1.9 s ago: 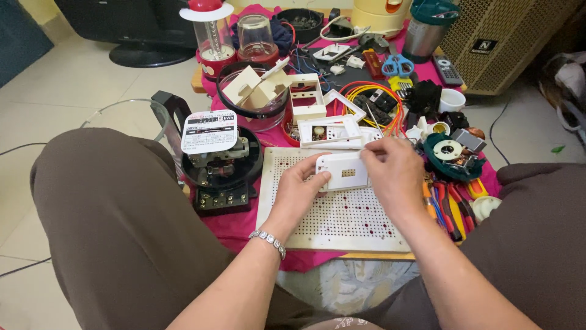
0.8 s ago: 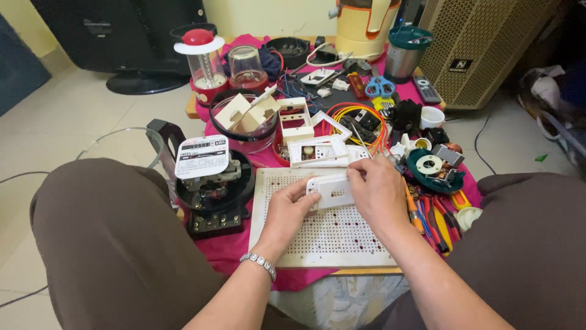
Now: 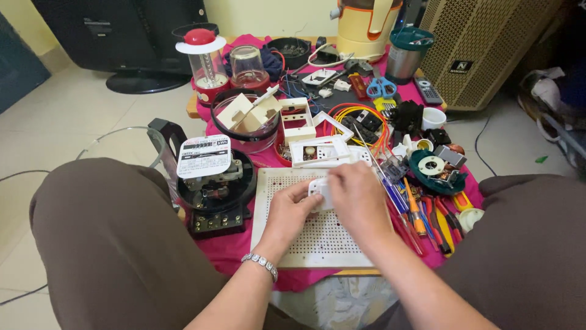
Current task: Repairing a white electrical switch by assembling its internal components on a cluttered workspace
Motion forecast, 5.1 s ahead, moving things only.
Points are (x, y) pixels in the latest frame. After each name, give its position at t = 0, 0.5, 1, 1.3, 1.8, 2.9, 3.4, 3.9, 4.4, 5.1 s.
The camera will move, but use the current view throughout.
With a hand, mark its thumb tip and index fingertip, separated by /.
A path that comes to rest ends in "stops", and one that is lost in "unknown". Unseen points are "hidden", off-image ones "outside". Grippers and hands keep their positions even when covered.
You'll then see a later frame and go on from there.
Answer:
white switch faceplate: (321, 193) (335, 191) (335, 192) (315, 190) (336, 180) (330, 200) (332, 195) (330, 194) (324, 185) (323, 178)
small white tissue wad: hidden hidden hidden hidden (363, 169) (337, 167) (346, 166) (341, 167) (332, 163) (336, 162)
left hand: (321, 199)/(319, 182) (321, 198)/(318, 181) (319, 197)/(317, 181) (320, 199)/(318, 182) (318, 189)/(314, 173) (331, 194)/(332, 184) (334, 194)/(335, 180) (329, 192)/(330, 175) (323, 184)/(324, 170) (325, 192)/(325, 163)
right hand: (333, 178)/(331, 177) (356, 173)/(357, 171) (355, 172)/(357, 172) (322, 180)/(322, 178) (370, 165)/(368, 161) (336, 171)/(340, 169) (355, 162)/(354, 163) (343, 161)/(342, 158) (332, 162)/(331, 157) (338, 163)/(339, 159)

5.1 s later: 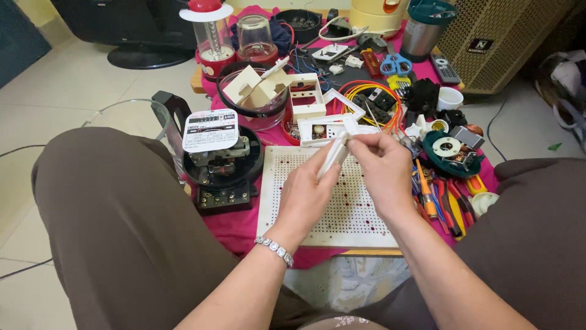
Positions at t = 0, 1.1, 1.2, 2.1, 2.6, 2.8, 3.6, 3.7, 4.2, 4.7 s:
white switch faceplate: (333, 158) (330, 169) (330, 166) (335, 159) (341, 160) (339, 158) (350, 161) (348, 159) (341, 170) (348, 161)
small white tissue wad: (348, 141) (338, 153) (340, 151) (344, 147) (356, 142) (357, 145) (360, 156) (357, 152) (349, 150) hidden
left hand: (336, 172)/(337, 142) (334, 171)/(331, 149) (336, 172)/(336, 145) (340, 170)/(337, 135) (345, 174)/(345, 133) (344, 173)/(343, 131) (348, 178)/(357, 141) (347, 175)/(351, 137) (347, 174)/(342, 145) (348, 171)/(348, 142)
right hand: (349, 142)/(351, 139) (341, 159)/(340, 151) (343, 156)/(344, 151) (345, 152)/(347, 142) (353, 150)/(355, 139) (351, 152)/(349, 142) (362, 150)/(360, 157) (362, 146)/(359, 151) (352, 150)/(352, 145) (359, 150)/(355, 151)

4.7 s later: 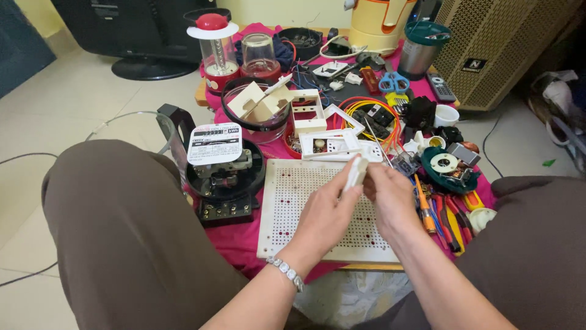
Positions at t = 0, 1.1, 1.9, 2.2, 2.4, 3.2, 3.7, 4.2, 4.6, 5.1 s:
white switch faceplate: (354, 177) (341, 193) (350, 204) (351, 212) (351, 212) (349, 214) (347, 213) (347, 214) (348, 212) (346, 207)
small white tissue wad: hidden (351, 166) (353, 168) (350, 168) (349, 167) (345, 176) (341, 176) (343, 175) (343, 173) (354, 171)
left hand: (357, 188)/(356, 159) (341, 176)/(340, 168) (361, 199)/(355, 191) (362, 203)/(359, 194) (364, 206)/(361, 197) (358, 206)/(356, 200) (356, 206)/(353, 198) (357, 207)/(355, 199) (357, 207)/(356, 198) (354, 201)/(348, 191)
right hand: (364, 165)/(360, 167) (360, 168)/(358, 162) (357, 170)/(355, 163) (350, 175)/(347, 167) (356, 170)/(353, 164) (349, 177)/(346, 169) (346, 177)/(345, 169) (345, 176)/(343, 169) (348, 173)/(341, 166) (362, 173)/(352, 169)

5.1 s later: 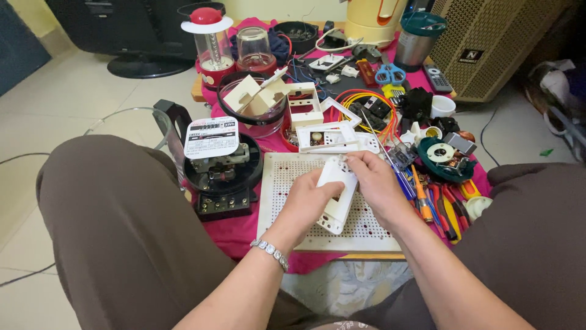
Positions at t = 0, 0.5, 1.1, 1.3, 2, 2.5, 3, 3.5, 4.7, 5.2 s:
white switch faceplate: (337, 194) (339, 195) (328, 183) (324, 178) (332, 183) (337, 188) (336, 188) (334, 188) (326, 170) (329, 170)
left hand: (343, 187)/(339, 179) (346, 188)/(345, 179) (331, 172)/(326, 163) (328, 165)/(317, 154) (334, 171)/(330, 164) (341, 176)/(336, 170) (341, 178)/(335, 170) (337, 181)/(330, 166) (330, 179)/(328, 155) (330, 182)/(329, 159)
right hand: (352, 161)/(343, 158) (348, 158)/(342, 156) (352, 155)/(347, 156) (349, 157)/(345, 159) (354, 152)/(344, 151) (356, 151)/(350, 152) (349, 156)/(348, 152) (344, 163)/(348, 156) stops

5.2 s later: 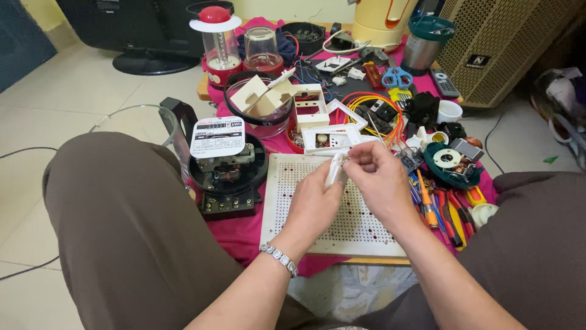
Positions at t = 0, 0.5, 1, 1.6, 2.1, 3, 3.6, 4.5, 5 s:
small white tissue wad: (344, 160) (351, 160) (358, 158) (355, 164) (349, 155) (356, 173) (350, 160) (357, 169) (354, 153)
left hand: (337, 185)/(335, 162) (336, 186)/(342, 160) (338, 185)/(349, 151) (338, 183)/(351, 146) (335, 184)/(344, 145) (335, 185)/(352, 154) (337, 185)/(348, 148) (339, 189)/(354, 154) (338, 187)/(348, 149)
right hand: (348, 167)/(349, 155) (354, 163)/(361, 150) (353, 162)/(360, 151) (360, 159)/(361, 155) (347, 163)/(351, 154) (356, 166)/(354, 171) (349, 165)/(350, 160) (360, 161)/(360, 169) (355, 162)/(351, 162)

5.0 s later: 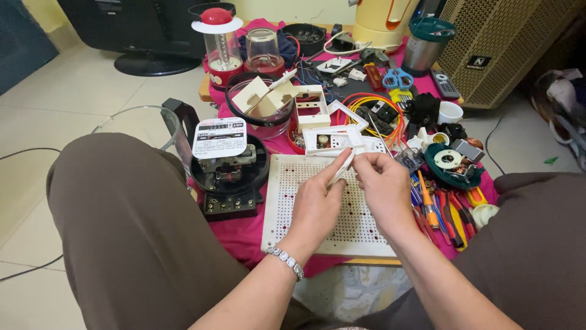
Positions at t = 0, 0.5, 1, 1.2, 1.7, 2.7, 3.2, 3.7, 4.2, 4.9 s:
small white tissue wad: (355, 154) hidden hidden hidden (359, 167) (358, 164) (355, 156) (357, 163) (359, 171) (354, 154)

